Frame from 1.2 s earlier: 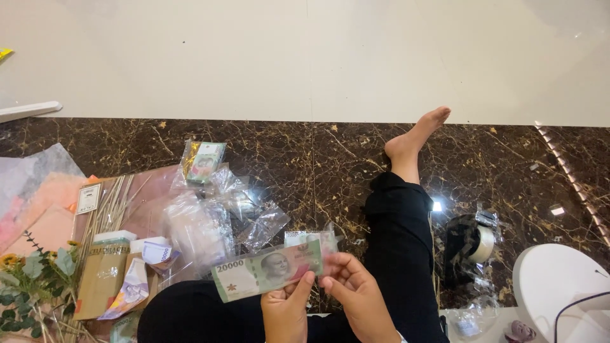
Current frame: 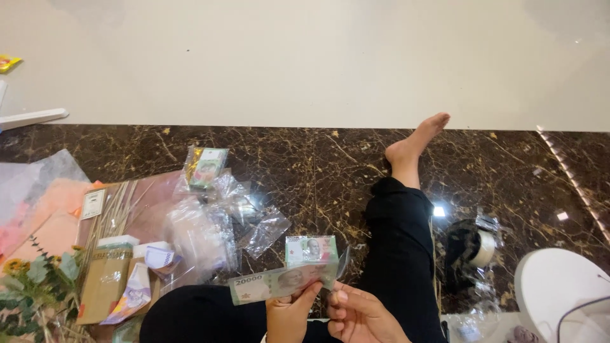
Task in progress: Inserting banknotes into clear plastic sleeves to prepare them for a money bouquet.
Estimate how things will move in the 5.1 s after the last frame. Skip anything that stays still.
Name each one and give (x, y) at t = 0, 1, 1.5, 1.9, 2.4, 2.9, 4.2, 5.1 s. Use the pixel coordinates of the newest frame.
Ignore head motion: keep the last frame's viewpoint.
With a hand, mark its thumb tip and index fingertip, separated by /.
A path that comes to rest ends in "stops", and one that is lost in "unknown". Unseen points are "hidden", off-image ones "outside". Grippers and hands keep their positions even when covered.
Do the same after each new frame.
green 20000 banknote in clear sleeve: (284, 282) (220, 256) (220, 256) (216, 263) (216, 265) (246, 262) (338, 248) (338, 254)
left hand: (314, 288)/(311, 281) (247, 262)/(240, 248) (247, 263)/(240, 251) (244, 266)/(239, 256) (244, 268)/(240, 258) (280, 273)/(271, 259) (319, 301)/(314, 263) (322, 307)/(317, 271)
right hand: (340, 296)/(328, 283) (512, 313)/(509, 304) (482, 267)/(498, 264) (475, 256)/(491, 253) (472, 253)/(490, 257) (475, 249)/(498, 250) (326, 294)/(327, 287) (330, 282)/(331, 277)

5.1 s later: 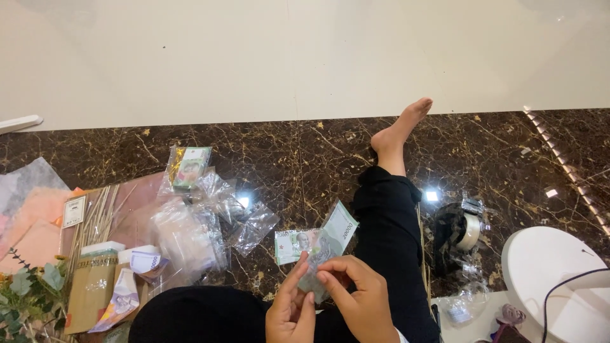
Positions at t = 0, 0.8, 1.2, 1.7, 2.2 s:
green 20000 banknote in clear sleeve: (328, 250) (325, 255) (325, 259) (339, 258) (332, 265)
right hand: (321, 278)/(321, 273) (319, 277)/(323, 271) (327, 273)/(325, 249) (334, 269)/(325, 250) (342, 260)/(329, 250)

